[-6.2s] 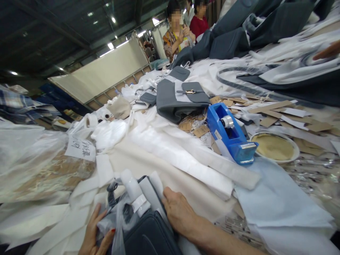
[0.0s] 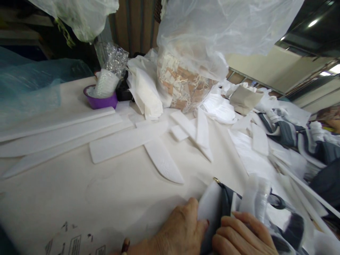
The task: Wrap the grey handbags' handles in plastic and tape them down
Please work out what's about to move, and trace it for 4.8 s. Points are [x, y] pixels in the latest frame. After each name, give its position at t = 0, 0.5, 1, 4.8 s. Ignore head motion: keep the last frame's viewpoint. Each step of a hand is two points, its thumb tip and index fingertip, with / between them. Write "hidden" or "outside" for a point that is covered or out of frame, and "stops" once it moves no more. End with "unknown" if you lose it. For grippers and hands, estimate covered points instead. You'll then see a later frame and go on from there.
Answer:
grey handbag with plastic-wrapped straps: [252, 227] [248, 249] outside hidden
left hand: [201, 223]/[199, 223] [217, 229]/[214, 226] outside unknown

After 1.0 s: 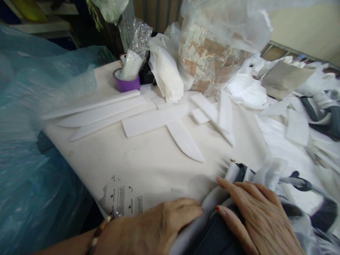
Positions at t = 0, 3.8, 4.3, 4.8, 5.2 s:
grey handbag with plastic-wrapped straps: [255, 223] outside stops
right hand: [221, 206]/[218, 182] outside outside unknown

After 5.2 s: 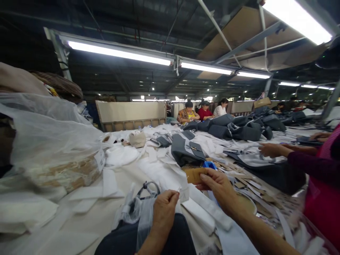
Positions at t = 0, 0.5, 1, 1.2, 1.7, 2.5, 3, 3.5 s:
brown cardboard hang tag with string: [195, 176] [212, 189] [201, 213] [200, 225] hidden hidden hidden hidden
left hand: [178, 193]/[180, 200] [177, 188]/[173, 196] [189, 203]/[191, 206] [191, 209]/[196, 211] [164, 200]/[165, 205] [162, 202]/[165, 208] [163, 202]/[166, 207] [161, 204]/[165, 209]
right hand: [198, 175]/[194, 174] [214, 187]/[211, 185] [210, 211]/[206, 196] [196, 212]/[187, 206] [170, 202]/[167, 206] [167, 209]/[167, 208] [165, 205]/[163, 208] [165, 211]/[164, 210]

